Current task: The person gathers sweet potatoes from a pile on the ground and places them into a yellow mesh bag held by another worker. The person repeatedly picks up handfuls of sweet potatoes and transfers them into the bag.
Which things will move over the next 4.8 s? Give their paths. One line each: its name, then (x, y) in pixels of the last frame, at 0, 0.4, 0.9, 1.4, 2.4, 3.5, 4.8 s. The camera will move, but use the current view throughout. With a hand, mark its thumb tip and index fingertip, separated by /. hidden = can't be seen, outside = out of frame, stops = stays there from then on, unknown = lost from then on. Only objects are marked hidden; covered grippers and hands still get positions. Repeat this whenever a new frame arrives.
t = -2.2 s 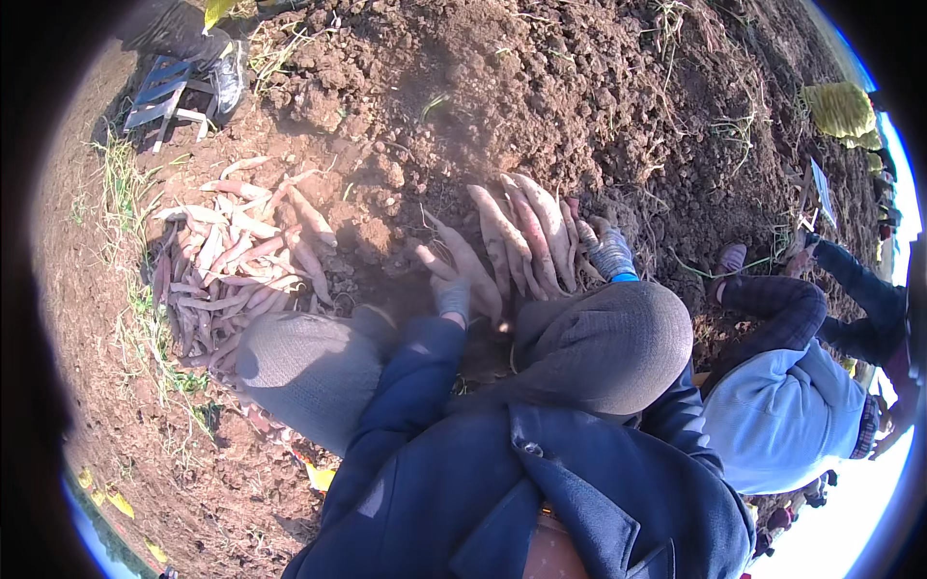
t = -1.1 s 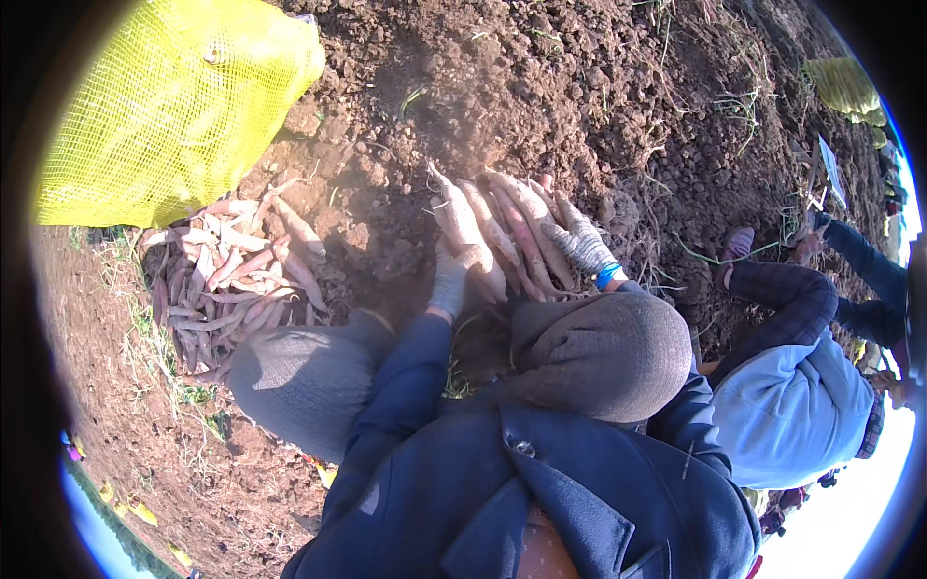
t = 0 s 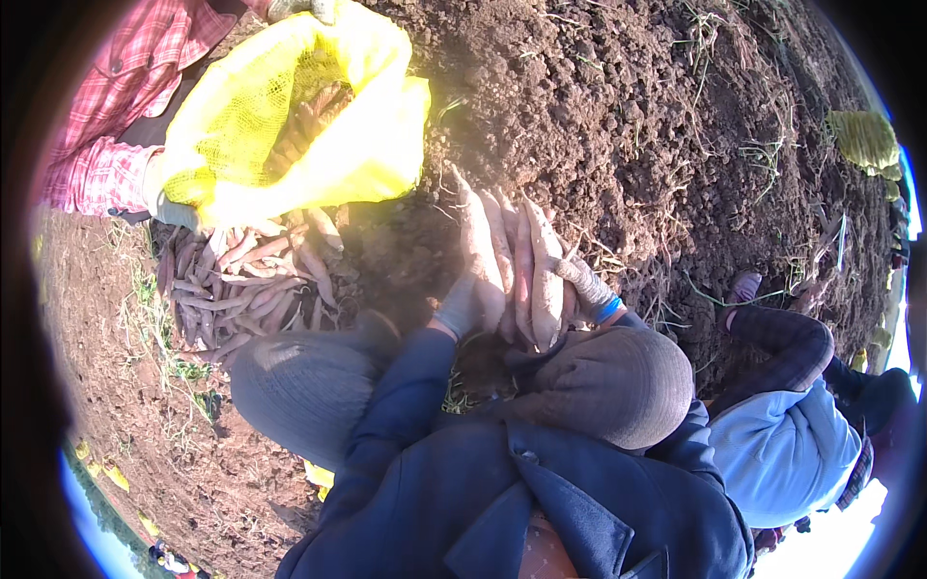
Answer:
bunch of large sweet potatoes: (513, 268) (414, 124) (297, 110) (322, 124) (273, 125) hidden hidden
curved brownish sweet potato: hidden hidden hidden hidden hidden (374, 242) (317, 304)
open yellow mesh bag: (297, 123) (297, 123) (297, 123) (297, 123) (291, 99) (295, 153) (295, 153)
left hand: (479, 265)/(494, 251) (305, 106)/(337, 76) (260, 102)/(275, 69) (309, 143)/(288, 102) (301, 199)/(277, 148) (195, 342)/(181, 326) (322, 403)/(324, 390)
right hand: (553, 261)/(537, 239) (518, 98)/(468, 102) (351, 82)/(327, 83) (362, 114)/(341, 113) (334, 98)/(329, 117) (439, 196)/(413, 210) (309, 312)/(316, 298)

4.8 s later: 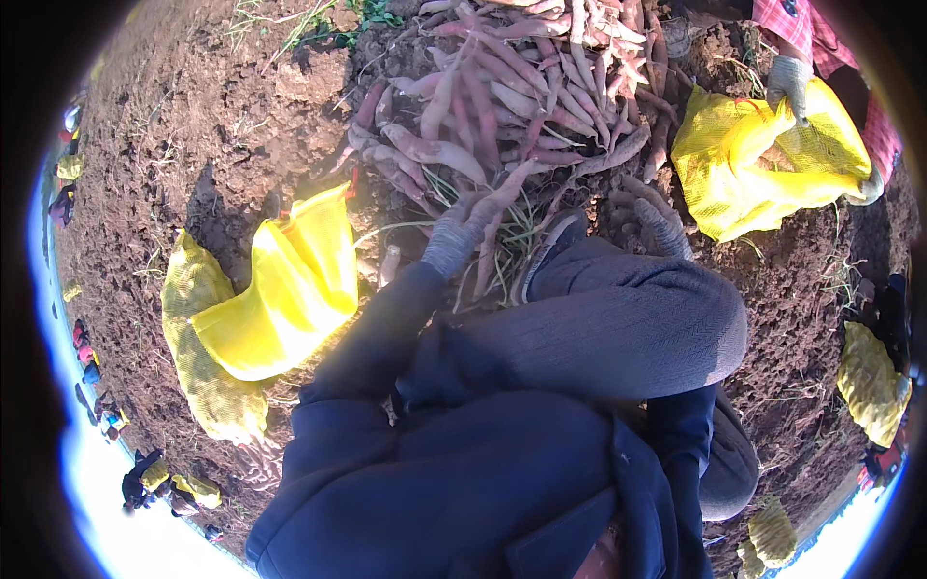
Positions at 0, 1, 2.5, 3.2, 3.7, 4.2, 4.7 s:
curved brownish sweet potato: (645, 195) (635, 213) (674, 215) (818, 211) hidden hidden hidden
thick reddish sweet potato: hidden (395, 187) (631, 181) hidden hidden hidden hidden
slender pink sweet potato: (487, 249) (487, 249) (487, 249) (487, 249) (480, 260) (474, 268) (467, 276)
left hand: (485, 205)/(487, 197) (436, 205)/(402, 185) (597, 216)/(589, 170) (396, 219)/(403, 218) (465, 279)/(454, 267) (379, 258)/(364, 253) (393, 194)/(411, 186)
right hand: (649, 195)/(635, 184) (657, 177)/(645, 168) (696, 158)/(680, 151) (877, 221)/(864, 212) (786, 214)/(794, 204) (756, 186)/(759, 172) (700, 147)/(690, 128)

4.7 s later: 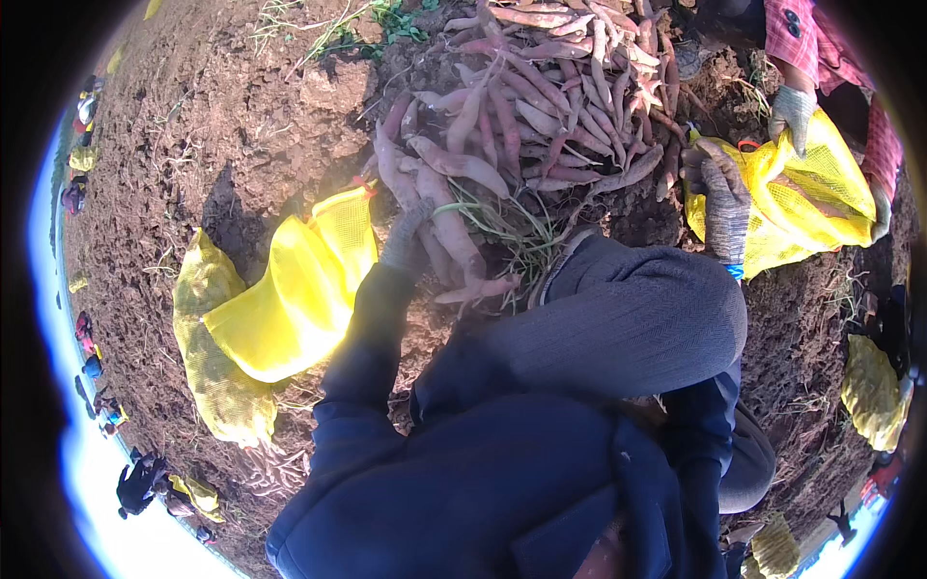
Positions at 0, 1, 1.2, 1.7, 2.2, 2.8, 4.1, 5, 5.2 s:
slender pink sweet potato: (478, 291) (478, 291) (478, 291) (478, 291) (478, 291) (492, 276) hidden hidden hidden
pair of long sweet potatoes: (442, 224) (687, 188) (711, 175) (774, 186) (859, 213) (806, 176) hidden hidden hidden
handful of sweet potatoes: hidden hidden hidden hidden hidden hidden (467, 170) (525, 150) (537, 153)
left hand: (422, 203)/(438, 196) (698, 165)/(690, 162) (712, 185)/(705, 180) (705, 231)/(706, 159) (591, 167)/(591, 140) (466, 276)/(469, 260) (450, 153)/(455, 153) (546, 162)/(532, 141) (555, 173)/(541, 153)
right hand: (710, 166)/(701, 148) (753, 152)/(732, 152) (768, 156)/(745, 140) (833, 201)/(818, 185) (898, 242)/(890, 221) (805, 214)/(805, 207) (498, 185)/(499, 170) (543, 175)/(548, 165) (554, 163)/(556, 154)

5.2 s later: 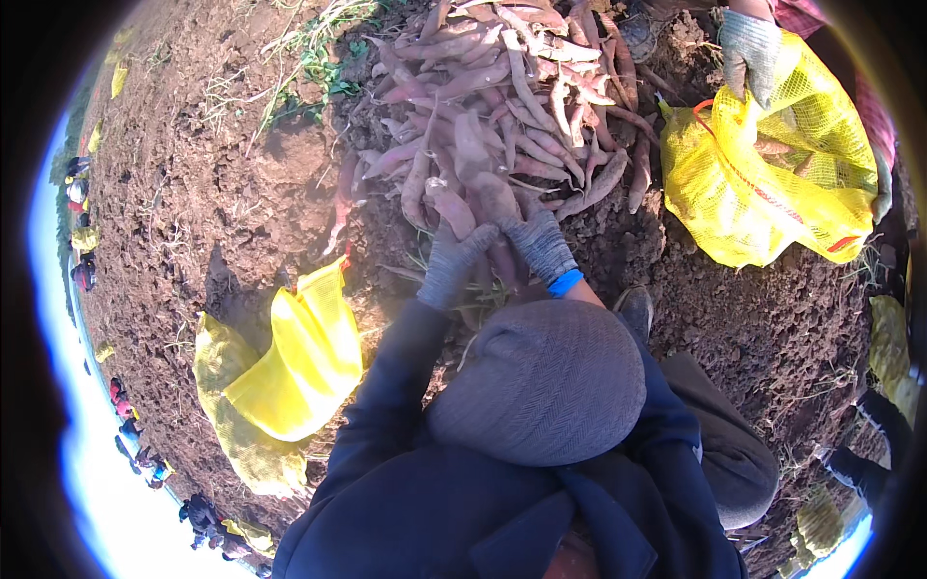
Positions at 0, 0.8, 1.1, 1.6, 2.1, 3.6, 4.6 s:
handful of sweet potatoes: (475, 206) (794, 127) (816, 166) hidden hidden hidden hidden
bunch of long sweet potatoes: hidden hidden hidden hidden (459, 154) (449, 110) (603, 81)
left hand: (492, 229)/(479, 205) (844, 97)/(828, 77) (842, 166)/(835, 123) (414, 193)/(369, 174) (422, 204)/(375, 196) (441, 101)/(435, 119) (608, 177)/(572, 77)
right hand: (494, 213)/(503, 194) (817, 155)/(806, 143) (769, 192)/(784, 195) (529, 167)/(546, 128) (542, 98)/(565, 45) (470, 104)/(488, 57) (565, 225)/(703, 138)

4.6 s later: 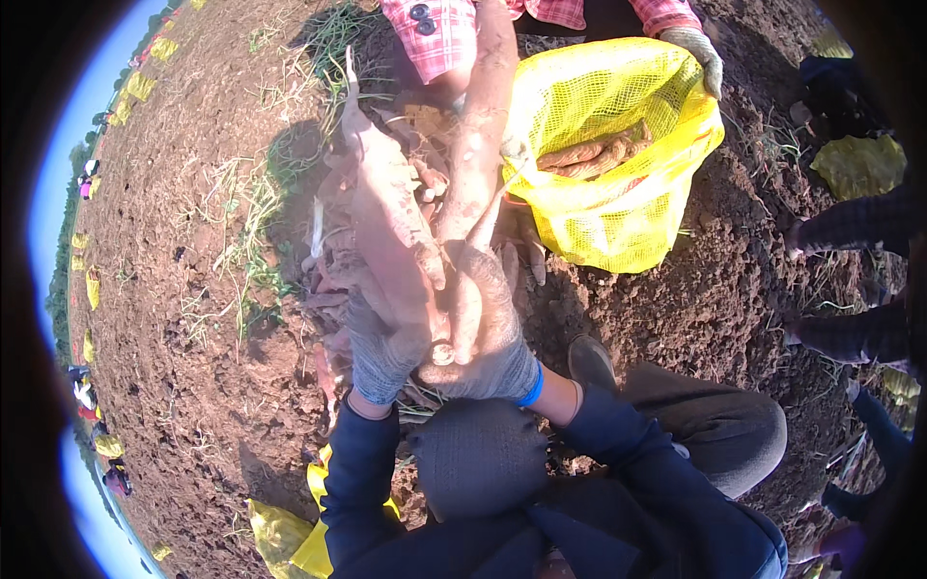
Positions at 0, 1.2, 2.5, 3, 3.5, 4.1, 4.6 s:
bunch of long sweet potatoes: (435, 217) (582, 140) (571, 165) (616, 128) (620, 167) stops
open yellow mesh bag: (608, 156) (608, 156) (608, 156) (612, 147) (608, 133) (614, 155) (592, 186)
left hand: (421, 320)/(387, 254) (555, 76)/(546, 94) (512, 201)/(534, 181) (621, 129)/(631, 110) (806, 490)/(835, 363) unknown
right hand: (419, 360)/(464, 249) (697, 98)/(682, 111) (595, 170)/(588, 145) (624, 212)/(639, 199) (630, 204)/(639, 190) (648, 182)/(664, 171) (667, 176)/(665, 153)

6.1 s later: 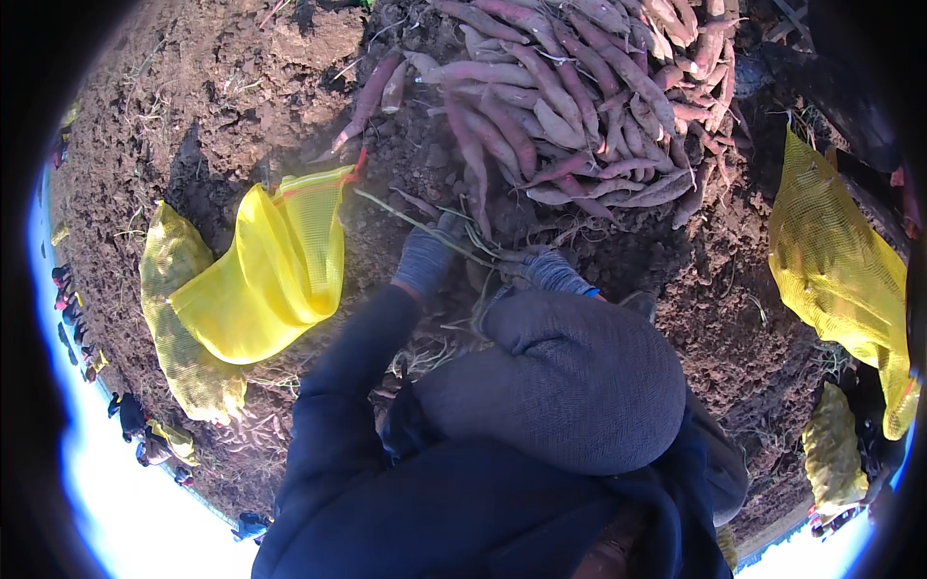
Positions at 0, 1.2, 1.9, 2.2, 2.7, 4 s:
thin tapered sweet potato: hidden (559, 226) (554, 258) (535, 251) (493, 166) (503, 128)
left hand: (450, 247)/(458, 225) (527, 225)/(527, 198) (559, 271)/(551, 248) (525, 242)/(535, 257) (493, 219)/(489, 198) (530, 164)/(510, 139)
right hand: (513, 266)/(510, 247) (600, 250)/(599, 223) (580, 248)/(576, 238) (604, 222)/(613, 210) (640, 90)/(665, 63) (630, 96)/(654, 58)

